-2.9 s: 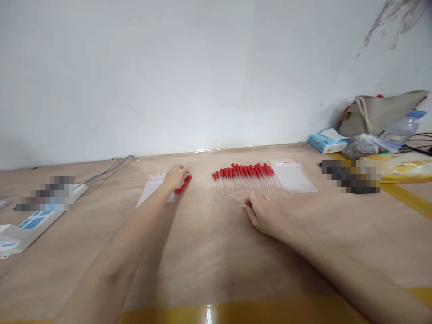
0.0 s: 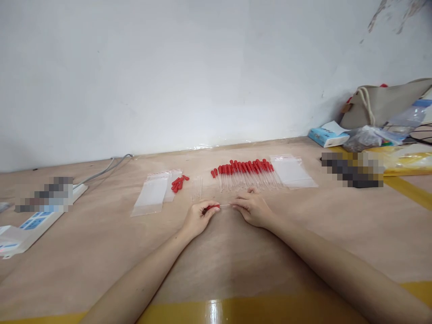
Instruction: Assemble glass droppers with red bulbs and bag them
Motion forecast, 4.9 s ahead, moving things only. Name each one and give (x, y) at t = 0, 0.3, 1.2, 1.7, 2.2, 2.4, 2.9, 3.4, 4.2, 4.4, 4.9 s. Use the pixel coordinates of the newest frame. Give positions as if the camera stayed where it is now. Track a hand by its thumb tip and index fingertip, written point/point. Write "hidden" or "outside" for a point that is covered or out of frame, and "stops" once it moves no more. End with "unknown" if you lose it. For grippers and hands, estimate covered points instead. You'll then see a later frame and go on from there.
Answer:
red rubber bulb: (213, 207) (213, 208) (223, 173) (218, 171) hidden hidden hidden hidden hidden hidden hidden
clear glass dropper tube: (229, 206) (228, 207) (228, 184) (222, 181) hidden hidden hidden hidden hidden hidden hidden
red rubber bulb: hidden hidden hidden hidden hidden hidden (175, 183) (183, 182) (213, 204) (211, 203) (216, 210)
clear glass dropper tube: hidden hidden hidden hidden (200, 188) (199, 188) (221, 187) (236, 194) (227, 201) (226, 204) (228, 208)
left hand: (218, 208)/(219, 206) (219, 210)/(220, 208) (209, 202)/(207, 203) (209, 205)/(208, 208) (184, 188)/(183, 195) (185, 187)/(183, 195) (181, 180)/(179, 181) (190, 175)/(182, 178) (215, 206)/(219, 203) (214, 205)/(218, 204) (216, 211)/(221, 212)
right hand: (235, 205)/(230, 207) (232, 204)/(231, 207) (228, 185)/(230, 192) (218, 178)/(224, 184) (200, 187)/(206, 191) (199, 188)/(204, 190) (222, 191)/(222, 191) (243, 201)/(236, 192) (237, 204)/(234, 206) (235, 206)/(233, 209) (236, 206)/(235, 211)

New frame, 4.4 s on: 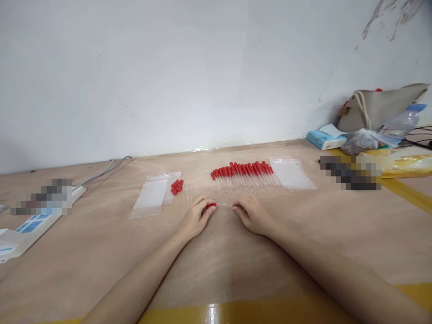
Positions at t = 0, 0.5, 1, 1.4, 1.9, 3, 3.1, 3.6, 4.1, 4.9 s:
red rubber bulb: (211, 205) (216, 212) (217, 214) (211, 207) (201, 178) (214, 174) stops
clear glass dropper tube: (227, 206) (229, 210) (229, 213) (226, 208) (211, 193) (216, 186) stops
red rubber bulb: hidden hidden hidden hidden hidden hidden hidden hidden (171, 180) (207, 203)
clear glass dropper tube: hidden hidden hidden hidden hidden (206, 190) (207, 190) (223, 204) (229, 202) (230, 202)
left hand: (215, 207)/(218, 206) (217, 213)/(222, 214) (220, 216)/(223, 217) (217, 209)/(219, 206) (208, 181)/(204, 177) (213, 181)/(211, 173) (212, 181)/(208, 172) (222, 205)/(220, 197) (178, 171)/(176, 170) (208, 204)/(211, 202)
right hand: (236, 208)/(234, 211) (236, 208)/(236, 213) (235, 210)/(236, 216) (230, 209)/(232, 216) (232, 212)/(227, 205) (235, 212)/(231, 208) (235, 212)/(231, 209) (230, 208)/(225, 208) (235, 206)/(232, 207) (236, 205)/(234, 206)

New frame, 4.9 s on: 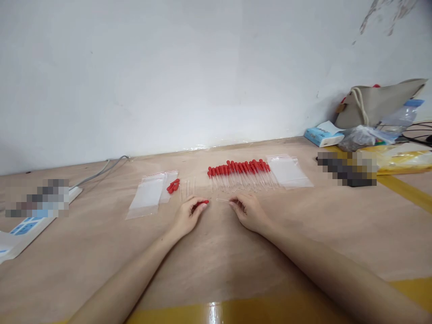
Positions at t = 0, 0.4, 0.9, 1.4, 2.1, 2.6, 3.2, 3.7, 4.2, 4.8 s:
red rubber bulb: (203, 202) (208, 207) (208, 211) (211, 216) (195, 192) (203, 170) (207, 172) stops
clear glass dropper tube: (226, 201) (223, 205) (223, 211) (225, 214) (213, 202) (204, 184) (208, 185) stops
clear glass dropper tube: hidden hidden hidden hidden hidden hidden (193, 187) (194, 188) (227, 197) (232, 196)
left hand: (204, 203)/(208, 201) (210, 209)/(213, 207) (212, 212)/(214, 212) (217, 218)/(219, 218) (203, 192)/(196, 189) (209, 174)/(204, 170) (192, 176)/(190, 175) (199, 184)/(193, 190) (225, 200)/(224, 205) (180, 178)/(178, 179)
right hand: (233, 204)/(230, 205) (231, 207)/(228, 207) (230, 211)/(227, 212) (229, 212)/(229, 215) (224, 214)/(218, 206) (230, 213)/(223, 206) (230, 213)/(223, 208) (230, 214)/(224, 211) (229, 203)/(226, 204) (234, 198)/(234, 201)

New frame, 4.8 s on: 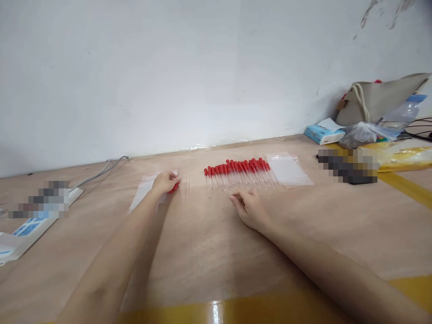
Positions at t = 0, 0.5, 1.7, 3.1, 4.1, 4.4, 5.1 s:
red rubber bulb: (171, 179) (167, 175) (212, 206) (197, 176) (206, 171) stops
clear glass dropper tube: (231, 195) (229, 198) (226, 204) (202, 193) (207, 183) stops
red rubber bulb: hidden hidden hidden hidden (167, 181) (175, 188) (186, 193)
left hand: (180, 178)/(177, 179) (172, 170)/(173, 168) (217, 208)/(218, 205) (201, 180)/(197, 173) (175, 184)/(173, 182) (182, 185)/(178, 185) (187, 192)/(186, 188)
right hand: (233, 197)/(233, 200) (231, 202)/(231, 203) (229, 208)/(225, 206) (226, 208)/(222, 201) (230, 209)/(224, 204) stops

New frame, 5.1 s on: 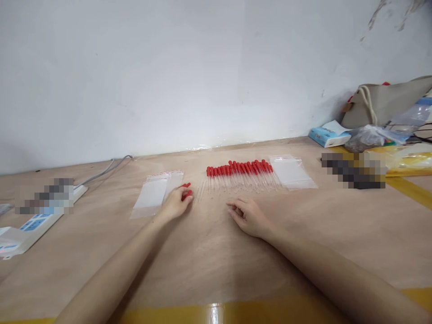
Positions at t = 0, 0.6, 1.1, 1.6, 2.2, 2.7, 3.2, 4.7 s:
red rubber bulb: (188, 193) (198, 193) (223, 201) (219, 201) (217, 200) (219, 208) (220, 211) (209, 171)
clear glass dropper tube: (198, 191) (201, 193) (228, 207) (232, 199) (232, 201) (233, 208) (234, 209) (209, 184)
left hand: (189, 193)/(188, 188) (199, 196)/(198, 195) (231, 204)/(223, 203) (223, 204)/(221, 201) (221, 203)/(221, 199) (223, 208)/(226, 207) (226, 212)/(227, 210) (187, 183)/(185, 181)
right hand: (232, 211)/(225, 206) (232, 211)/(226, 206) (229, 211)/(225, 197) (240, 204)/(234, 203) (239, 205)/(233, 204) (241, 207)/(236, 208) (239, 208)/(239, 213) (235, 211)/(229, 208)

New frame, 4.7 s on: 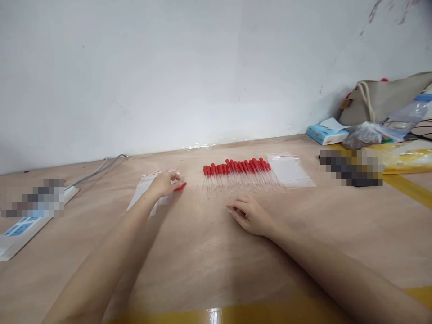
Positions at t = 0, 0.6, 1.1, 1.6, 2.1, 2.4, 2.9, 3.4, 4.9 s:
red rubber bulb: hidden (190, 184) (190, 184) (190, 184) (192, 181) (196, 177) (193, 176) (214, 202) (219, 215)
clear glass dropper tube: (198, 187) (198, 187) (198, 186) (251, 188) (246, 188) (244, 188) (244, 189) (235, 194) (232, 213)
red rubber bulb: hidden hidden hidden (183, 188) (188, 185) (191, 185) (197, 184) stops
left hand: (183, 183)/(182, 181) (189, 182)/(186, 184) (196, 187)/(194, 193) (215, 194)/(212, 194) (195, 182)/(192, 185) (198, 178)/(196, 184) (197, 177)/(195, 182) (216, 204)/(219, 200) (224, 218)/(227, 217)
right hand: (232, 211)/(227, 209) (232, 212)/(227, 210) (232, 211)/(227, 209) (248, 185)/(245, 192) (245, 187)/(241, 193) (243, 188)/(240, 194) (242, 189)/(239, 195) (236, 199)/(228, 193) (235, 213)/(229, 214)

